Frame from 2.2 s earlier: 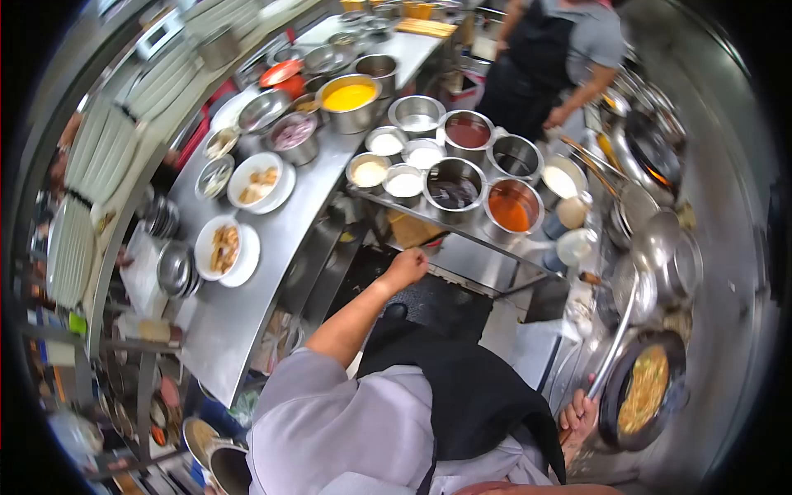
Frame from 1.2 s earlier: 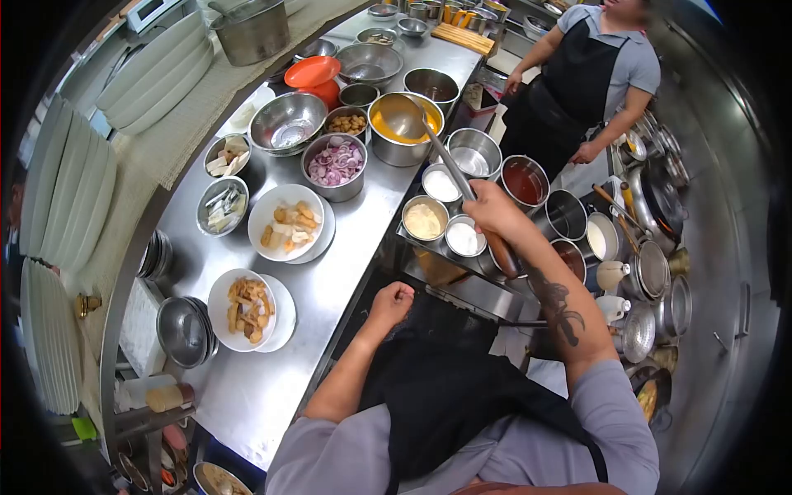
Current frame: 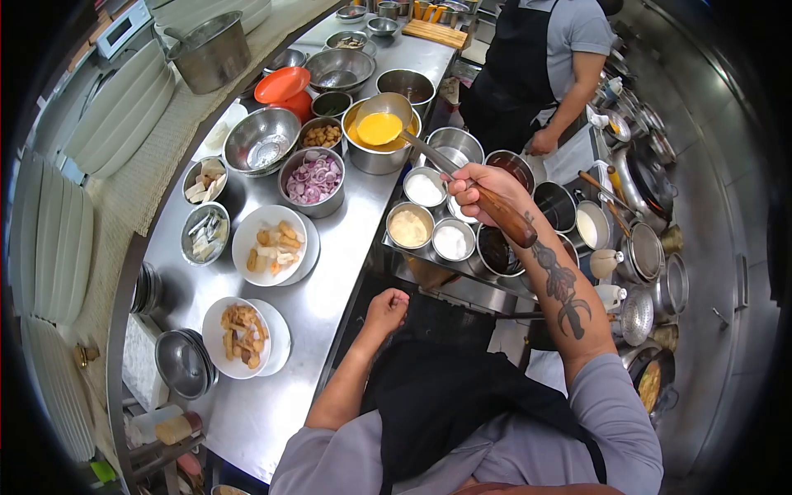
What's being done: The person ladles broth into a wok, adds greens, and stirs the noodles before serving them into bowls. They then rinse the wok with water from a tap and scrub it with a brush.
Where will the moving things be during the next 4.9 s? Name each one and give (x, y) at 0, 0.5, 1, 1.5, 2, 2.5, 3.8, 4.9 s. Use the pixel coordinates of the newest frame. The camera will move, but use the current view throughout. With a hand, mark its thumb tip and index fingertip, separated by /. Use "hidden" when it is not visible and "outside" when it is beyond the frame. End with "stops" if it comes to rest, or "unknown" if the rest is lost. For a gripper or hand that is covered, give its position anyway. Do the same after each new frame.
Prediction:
long steel ladle with wooden handle: (436, 157) (443, 143) (448, 140) (455, 141) (455, 182) (469, 240) (677, 434) (682, 419)
left hand: (406, 301)/(407, 300) (409, 300)/(411, 299) (410, 302)/(411, 301) (409, 305)/(410, 304) (407, 312)/(409, 312) (413, 327)/(413, 326) (567, 360)/(566, 360) (536, 333)/(535, 335)
right hand: (456, 176)/(450, 177) (467, 161)/(458, 162) (469, 159)/(456, 160) (486, 152)/(471, 155) (465, 191)/(473, 198) (484, 258)/(468, 258) (669, 453)/(670, 441) (676, 426)/(675, 421)

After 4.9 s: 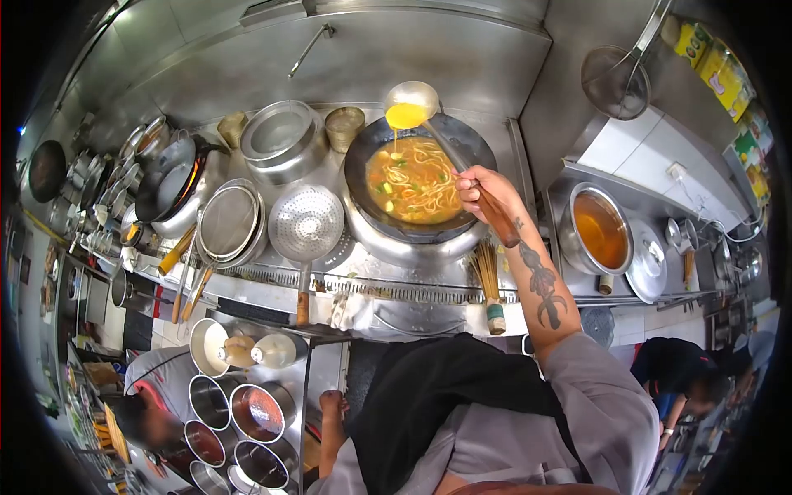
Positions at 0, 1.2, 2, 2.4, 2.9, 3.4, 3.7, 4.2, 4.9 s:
long steel ladle with wooden handle: (453, 155) (498, 139) (516, 157) (495, 173) (495, 216) (538, 266) (535, 251) hidden hidden
left hand: (339, 391)/(340, 392) (338, 385)/(340, 387) (341, 375)/(340, 375) (338, 373)/(339, 374) (337, 393)/(338, 392) (337, 432)/(339, 434) (306, 492)/(307, 491) outside outside
right hand: (465, 174)/(455, 172) (515, 163)/(503, 159) (539, 204)/(525, 190) (504, 227)/(514, 199) (507, 257)/(500, 249) (533, 300)/(536, 285) (524, 298)/(528, 284) (464, 293)/(461, 279) (363, 487)/(367, 484)

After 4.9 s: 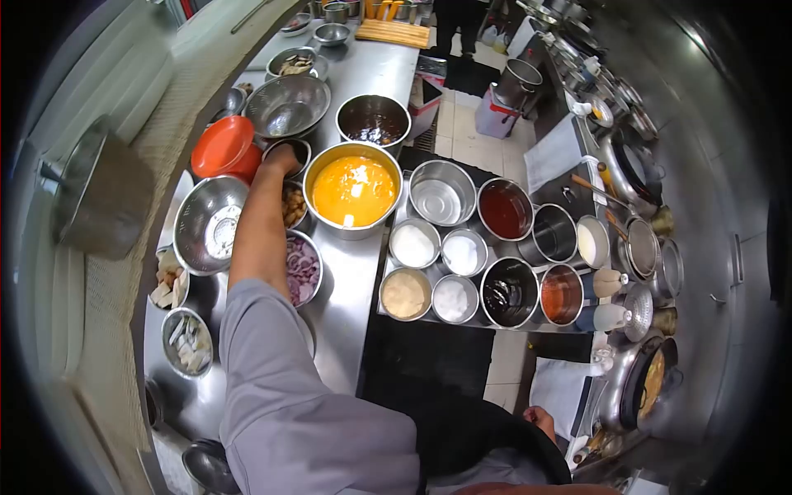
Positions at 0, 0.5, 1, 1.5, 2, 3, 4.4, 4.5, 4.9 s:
handful of chopped greens: hidden hidden hidden (289, 150) (269, 138) (515, 286) (669, 373) (672, 380) (647, 386)
left hand: (297, 163)/(294, 159) (290, 160)/(289, 159) (289, 160)/(288, 160) (284, 156)/(283, 151) (286, 141)/(276, 141) (574, 330)/(575, 326) (683, 385)/(683, 384) (688, 391)/(686, 390) (686, 381)/(686, 380)
right hand: (526, 414)/(526, 415) (515, 422)/(519, 420) (509, 424)/(513, 423) (508, 421)/(512, 418) (521, 398)/(521, 396) unknown

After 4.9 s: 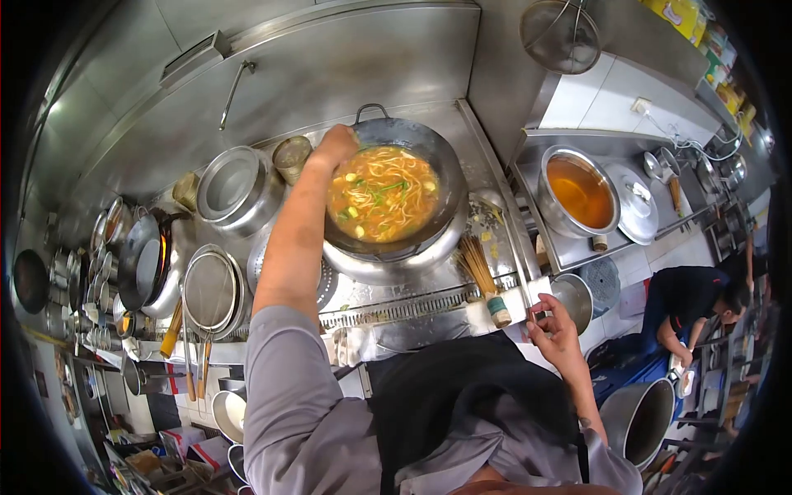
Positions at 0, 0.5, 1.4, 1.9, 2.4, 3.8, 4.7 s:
long steel ladle with wooden handle: (516, 257) (516, 257) (516, 257) (516, 257) (516, 257) (518, 255) (500, 201)
white cloth: (350, 346) (350, 346) (350, 346) (350, 346) (350, 346) (339, 336) (392, 261)
left hand: (354, 147)/(354, 145) (375, 143)/(371, 146) (234, 202)/(238, 208) (237, 199)/(233, 199) (241, 176)/(244, 182) (347, 346)/(330, 328) (375, 246)/(397, 243)

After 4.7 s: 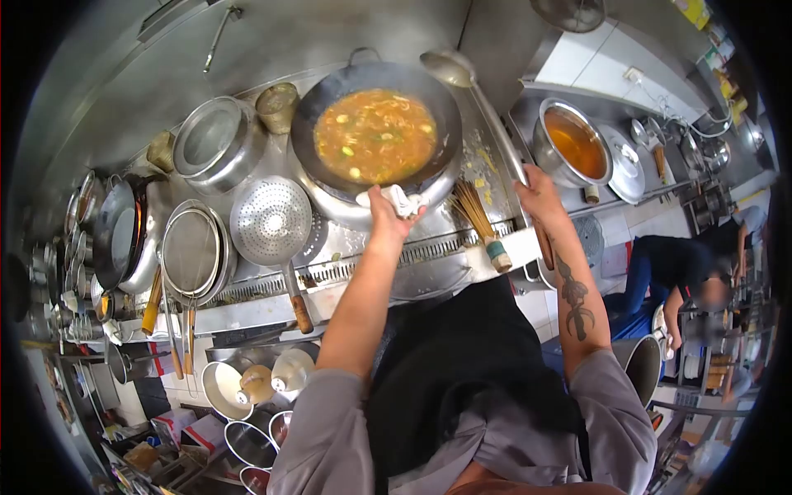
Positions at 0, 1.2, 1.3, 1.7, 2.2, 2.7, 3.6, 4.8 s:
long steel ladle with wooden handle: (505, 141) (402, 169) (406, 172) (449, 177) (406, 162) (450, 159) (414, 167) (465, 174)
white cloth: (394, 200) (382, 195) (381, 195) (374, 197) (377, 197) (375, 196) (379, 197) (372, 196)
right hand: (515, 184)/(519, 172) (427, 199)/(424, 180) (440, 204)/(434, 183) (499, 215)/(490, 190) (443, 193)/(436, 169) (502, 202)/(494, 176) (445, 196)/(440, 177) (491, 235)/(496, 222)

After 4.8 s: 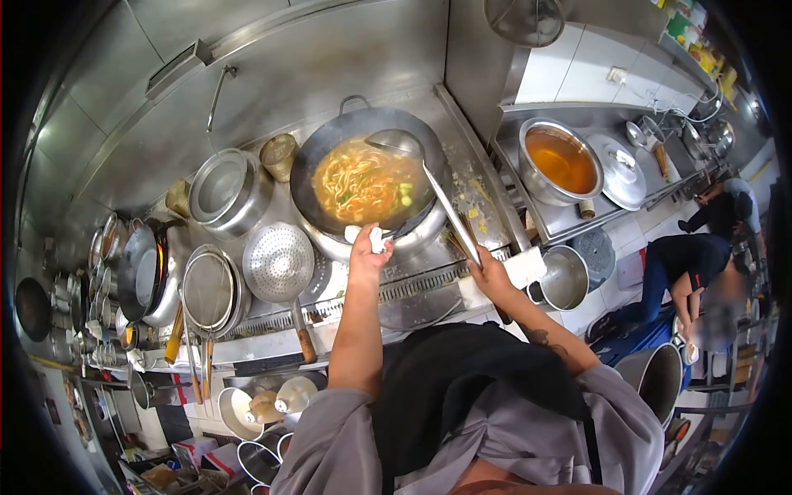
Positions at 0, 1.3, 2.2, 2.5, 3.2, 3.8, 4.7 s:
long steel ladle with wooden handle: (448, 208) (427, 181) (431, 268) (428, 280) (434, 207) (415, 251) (419, 241)
black wok of noodle soup: (368, 174) (365, 209) (361, 214) stops
white cloth: (365, 236) (357, 296) stops
left hand: (373, 224)/(377, 225) (366, 285)/(370, 285) (368, 284)/(372, 285) (371, 285)/(373, 287) (374, 289)/(374, 290) stops
right hand: (471, 265)/(475, 252) (453, 209)/(454, 199) (467, 302)/(462, 297) (463, 312)/(454, 308) (457, 237)/(452, 236) (431, 258)/(419, 262) (439, 275)/(435, 265)

